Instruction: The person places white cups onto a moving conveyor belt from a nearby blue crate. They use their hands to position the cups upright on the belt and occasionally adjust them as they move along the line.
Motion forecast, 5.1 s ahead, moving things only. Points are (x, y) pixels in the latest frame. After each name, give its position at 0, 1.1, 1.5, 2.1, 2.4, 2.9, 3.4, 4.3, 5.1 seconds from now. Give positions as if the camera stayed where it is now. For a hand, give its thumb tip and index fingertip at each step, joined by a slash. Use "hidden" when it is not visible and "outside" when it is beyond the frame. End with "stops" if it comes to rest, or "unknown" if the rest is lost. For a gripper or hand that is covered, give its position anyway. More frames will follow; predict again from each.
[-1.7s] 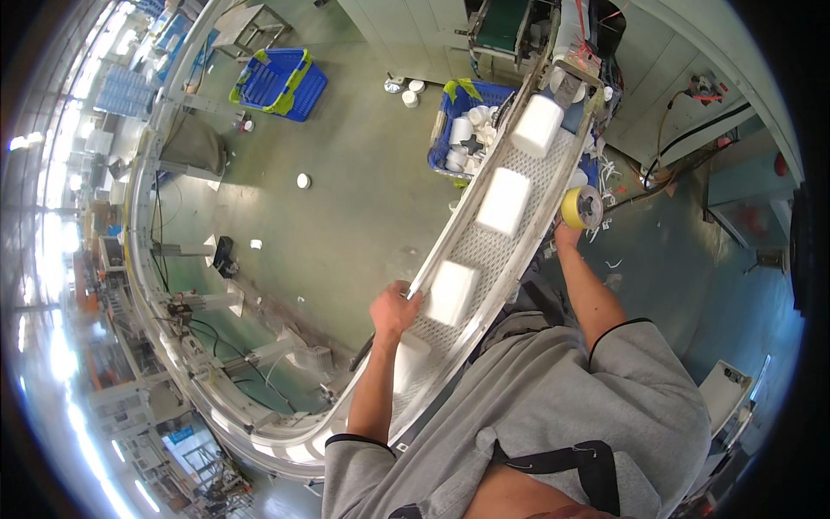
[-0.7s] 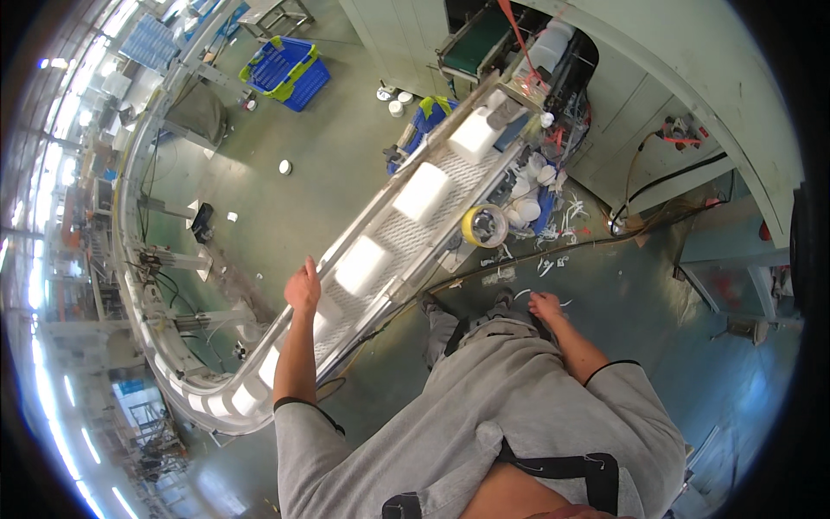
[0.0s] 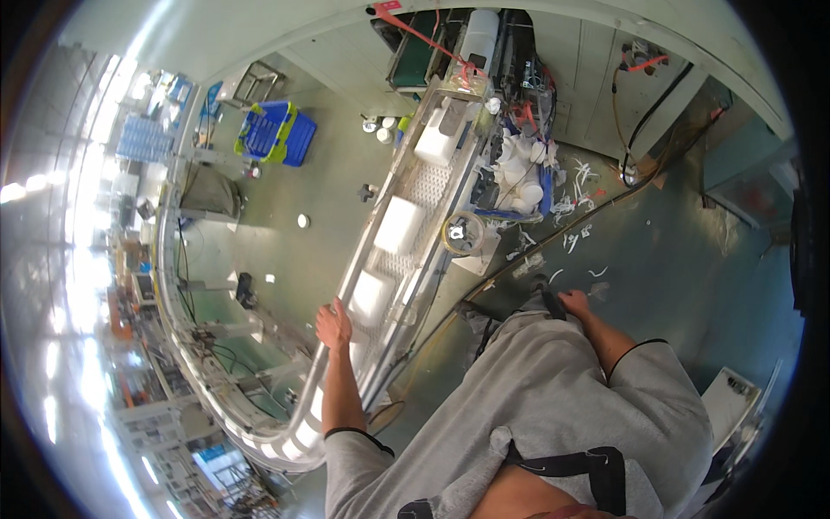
left hand: (337, 300)/(327, 307) (333, 301)/(322, 308) (337, 301)/(323, 306) (342, 302)/(325, 306) (343, 304)/(324, 307) (347, 305)/(324, 308) (348, 307)/(325, 307) (341, 302)/(335, 307) (346, 256)/(349, 272)
right hand: (557, 293)/(564, 297) (557, 298)/(561, 303) (555, 295)/(559, 299) (555, 294)/(560, 297) (554, 295)/(560, 297) (555, 298)/(561, 300) (554, 298)/(560, 300) (536, 269)/(539, 276) (526, 76)/(530, 78)

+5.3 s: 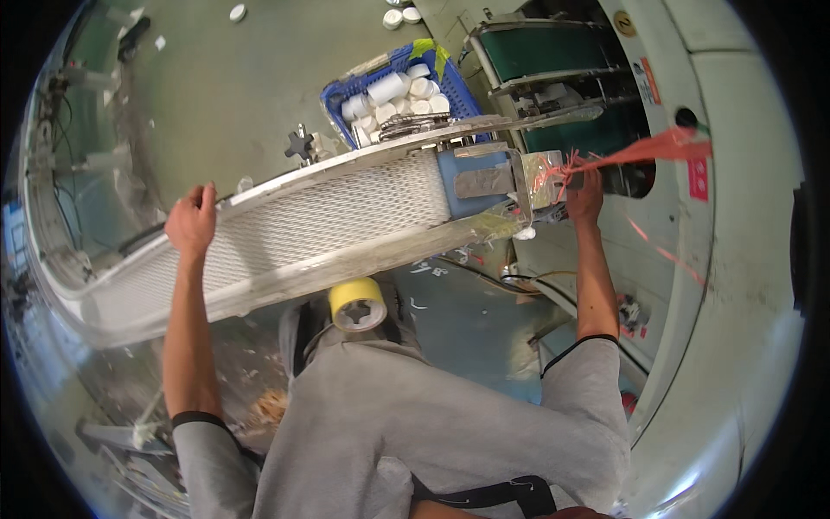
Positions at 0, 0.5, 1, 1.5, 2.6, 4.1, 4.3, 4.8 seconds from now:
white plastic cup: hidden hidden hidden hidden hidden (194, 298) (235, 358) (365, 349)
left hand: (209, 184)/(206, 197) (202, 189)/(206, 200) (203, 186)/(204, 200) (202, 183)/(205, 199) (235, 202)/(228, 198) (194, 326)/(196, 278) (222, 367)/(236, 338) (196, 279)/(197, 254)
right hand: (574, 176)/(575, 165) (581, 162)/(584, 167) (614, 161)/(626, 164) (601, 162)/(598, 166) (345, 356)/(348, 353) (356, 356)/(352, 353) (334, 371)/(331, 353) (371, 349)/(370, 341)

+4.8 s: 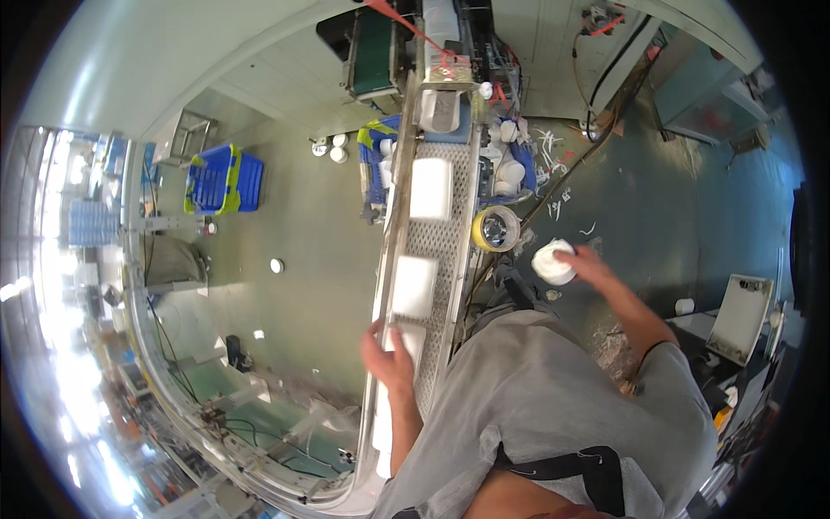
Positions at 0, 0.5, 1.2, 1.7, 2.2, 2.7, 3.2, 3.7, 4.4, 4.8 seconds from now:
left hand: (394, 326)/(384, 319) (378, 315)/(368, 321) (378, 315)/(368, 325) (378, 317)/(368, 328) (379, 319)/(367, 328) (389, 317)/(383, 315) (383, 320)/(382, 318) (387, 335)/(381, 332) (385, 327)/(377, 324) (384, 326)/(374, 327)
right hand: (552, 254)/(553, 256) (520, 218)/(519, 229) (482, 252)/(482, 229) (491, 233)/(483, 229) (479, 249)/(486, 232) (497, 213)/(502, 206) (496, 197)/(500, 189) (509, 228)/(509, 218) (499, 221)/(498, 212) (480, 231)/(484, 223)

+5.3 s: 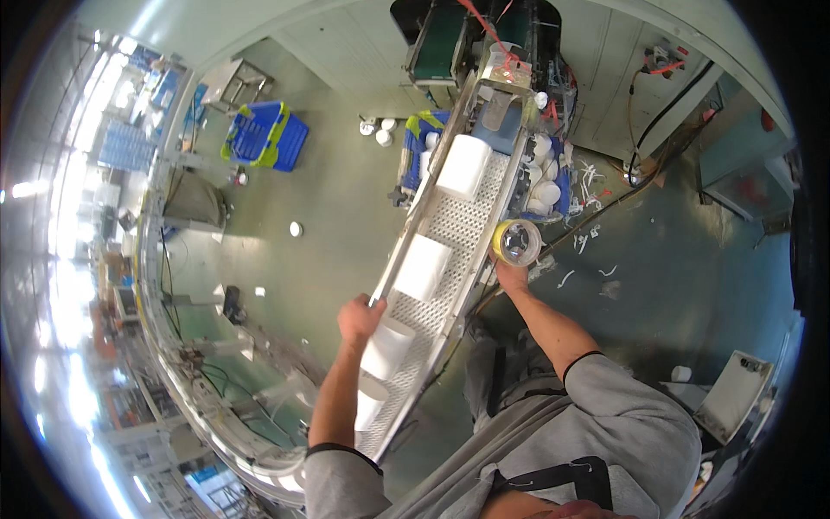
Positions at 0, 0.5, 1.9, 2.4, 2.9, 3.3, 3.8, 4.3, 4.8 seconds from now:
right hand: (494, 253)/(507, 240) (549, 325)/(555, 332) (578, 330)/(579, 335) (559, 309)/(561, 313) (578, 336)/(577, 341) (584, 321)/(585, 324) (548, 321)/(550, 326) (574, 333)/(577, 339) (569, 330)/(572, 335)

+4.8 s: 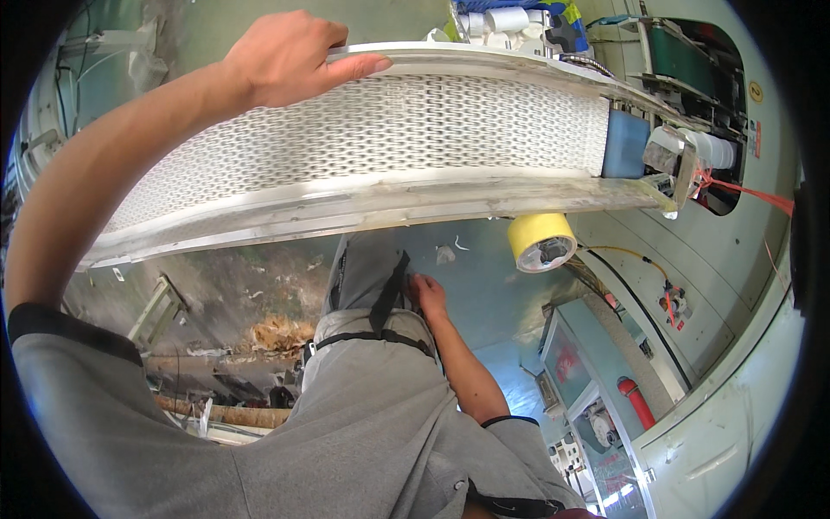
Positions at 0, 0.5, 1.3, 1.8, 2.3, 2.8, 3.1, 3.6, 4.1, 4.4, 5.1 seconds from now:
left hand: (378, 63)/(317, 60) (375, 66)/(319, 58) (362, 67)/(320, 58) (383, 58)/(326, 50) (377, 78)/(334, 64) (381, 79)/(353, 66) (409, 61)/(371, 70) (436, 54)/(395, 69) (400, 50)/(371, 66) (398, 48)/(371, 59) (421, 45)/(393, 57)
right hand: (415, 276)/(410, 280) (421, 262)/(416, 268) (435, 240)/(427, 241) (445, 262)/(428, 258) (520, 208)/(495, 198) unknown

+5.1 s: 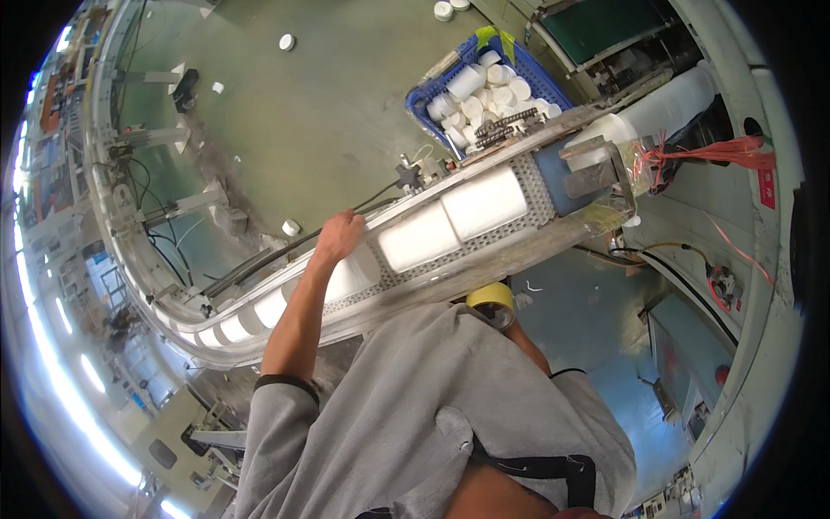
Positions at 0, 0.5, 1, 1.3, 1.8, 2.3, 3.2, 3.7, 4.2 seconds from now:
left hand: (358, 217)/(355, 224) (363, 215)/(359, 222) (316, 231)/(317, 243) (322, 230)/(322, 239) (338, 231)/(337, 239) (340, 236)/(338, 235) (339, 234)/(335, 236) (325, 228)/(321, 233) (315, 229)/(315, 233)

